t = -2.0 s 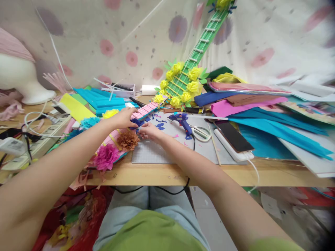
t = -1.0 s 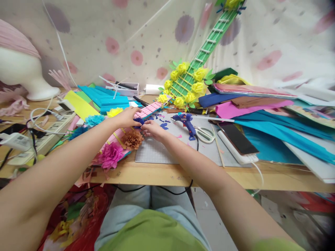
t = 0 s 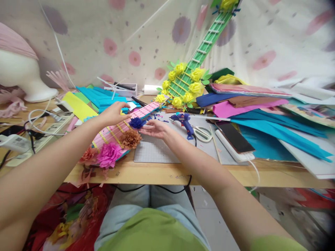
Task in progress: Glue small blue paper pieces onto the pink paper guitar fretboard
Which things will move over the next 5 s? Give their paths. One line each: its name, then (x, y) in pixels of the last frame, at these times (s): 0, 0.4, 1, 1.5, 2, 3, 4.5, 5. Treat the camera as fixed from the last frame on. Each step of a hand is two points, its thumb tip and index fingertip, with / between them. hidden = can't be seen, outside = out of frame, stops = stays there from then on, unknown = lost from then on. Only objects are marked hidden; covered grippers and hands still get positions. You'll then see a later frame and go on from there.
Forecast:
left hand: (132, 115)/(131, 108) (132, 120)/(134, 113) (141, 105)/(142, 97) (156, 127)/(158, 123) (161, 124)/(158, 123) (158, 124)/(158, 125) (158, 125)/(158, 127) (158, 125)/(159, 128)
right hand: (144, 125)/(144, 122) (142, 125)/(141, 119) (152, 124)/(153, 120) (183, 135)/(187, 136) (177, 123)/(183, 120) (176, 127)/(178, 131) (176, 127)/(177, 128) (175, 128)/(175, 125)

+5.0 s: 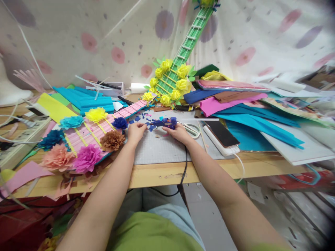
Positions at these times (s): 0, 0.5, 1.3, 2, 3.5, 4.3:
blue hot glue gun: (167, 123) (167, 122) (173, 114) (171, 117) stops
small blue paper piece: (148, 124) (148, 124) (151, 122) (149, 120) (157, 126) (151, 109)
left hand: (146, 125)/(147, 128) (147, 126)/(147, 128) (151, 123)/(151, 124) (149, 121)/(149, 120) (158, 127)/(151, 126) (152, 110)/(149, 111)
right hand: (162, 128)/(163, 124) (163, 127)/(163, 125) (167, 117)/(170, 118) (172, 123)/(181, 125) (160, 123)/(164, 121) (156, 130)/(159, 127)

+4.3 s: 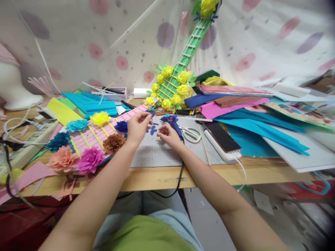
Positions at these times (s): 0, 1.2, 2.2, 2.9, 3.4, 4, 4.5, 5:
pink paper guitar with flowers: (99, 135) (98, 140) stops
small blue paper piece: (152, 114) hidden (115, 126) (119, 125) (119, 125) (119, 125) hidden hidden
right hand: (157, 134)/(159, 131) (115, 132)/(119, 120) (121, 128)/(127, 119) (119, 128)/(128, 118) (119, 128)/(128, 118) (120, 128)/(128, 118) (120, 129)/(127, 116) (121, 132)/(123, 114)

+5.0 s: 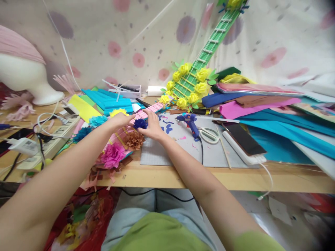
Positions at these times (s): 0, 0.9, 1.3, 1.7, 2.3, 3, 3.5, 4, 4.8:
blue hot glue gun: (189, 120) (189, 120) (189, 120) (190, 120) (189, 119) (189, 123) (185, 125) stops
right hand: (139, 128)/(141, 110) (171, 128)/(167, 126) (186, 135)/(188, 137) (186, 127)/(192, 124) (184, 123)/(187, 123) (183, 126)/(185, 130) (180, 129)/(184, 133) (180, 129)/(184, 133) (180, 129)/(181, 131)

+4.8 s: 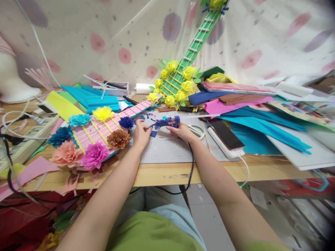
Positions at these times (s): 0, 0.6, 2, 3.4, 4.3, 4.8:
blue hot glue gun: (170, 122) (171, 122) (165, 119) (176, 114) (169, 118) (169, 118)
small blue paper piece: (151, 126) (150, 125) (149, 121) (152, 121) (163, 126) (154, 122)
left hand: (151, 128)/(145, 121) (150, 127)/(144, 122) (149, 123)/(146, 122) (152, 124)/(150, 122) (163, 128)/(160, 127) (154, 124)/(157, 119)
right hand: (166, 127)/(168, 129) (167, 126)/(169, 127) (163, 123)/(169, 117) (172, 122)/(172, 120) (167, 125)/(166, 128) (169, 117)/(166, 126)

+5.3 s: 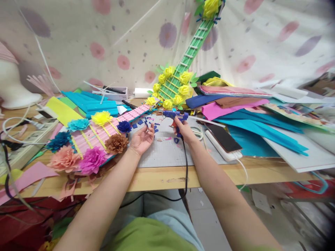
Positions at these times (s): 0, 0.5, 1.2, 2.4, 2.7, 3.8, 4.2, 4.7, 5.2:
right hand: (174, 117)/(175, 124) (171, 117)/(173, 118) (162, 127)/(171, 130) (143, 128)/(147, 124) (140, 129)/(143, 125) (145, 130)/(148, 126) (137, 134)/(142, 128) unknown

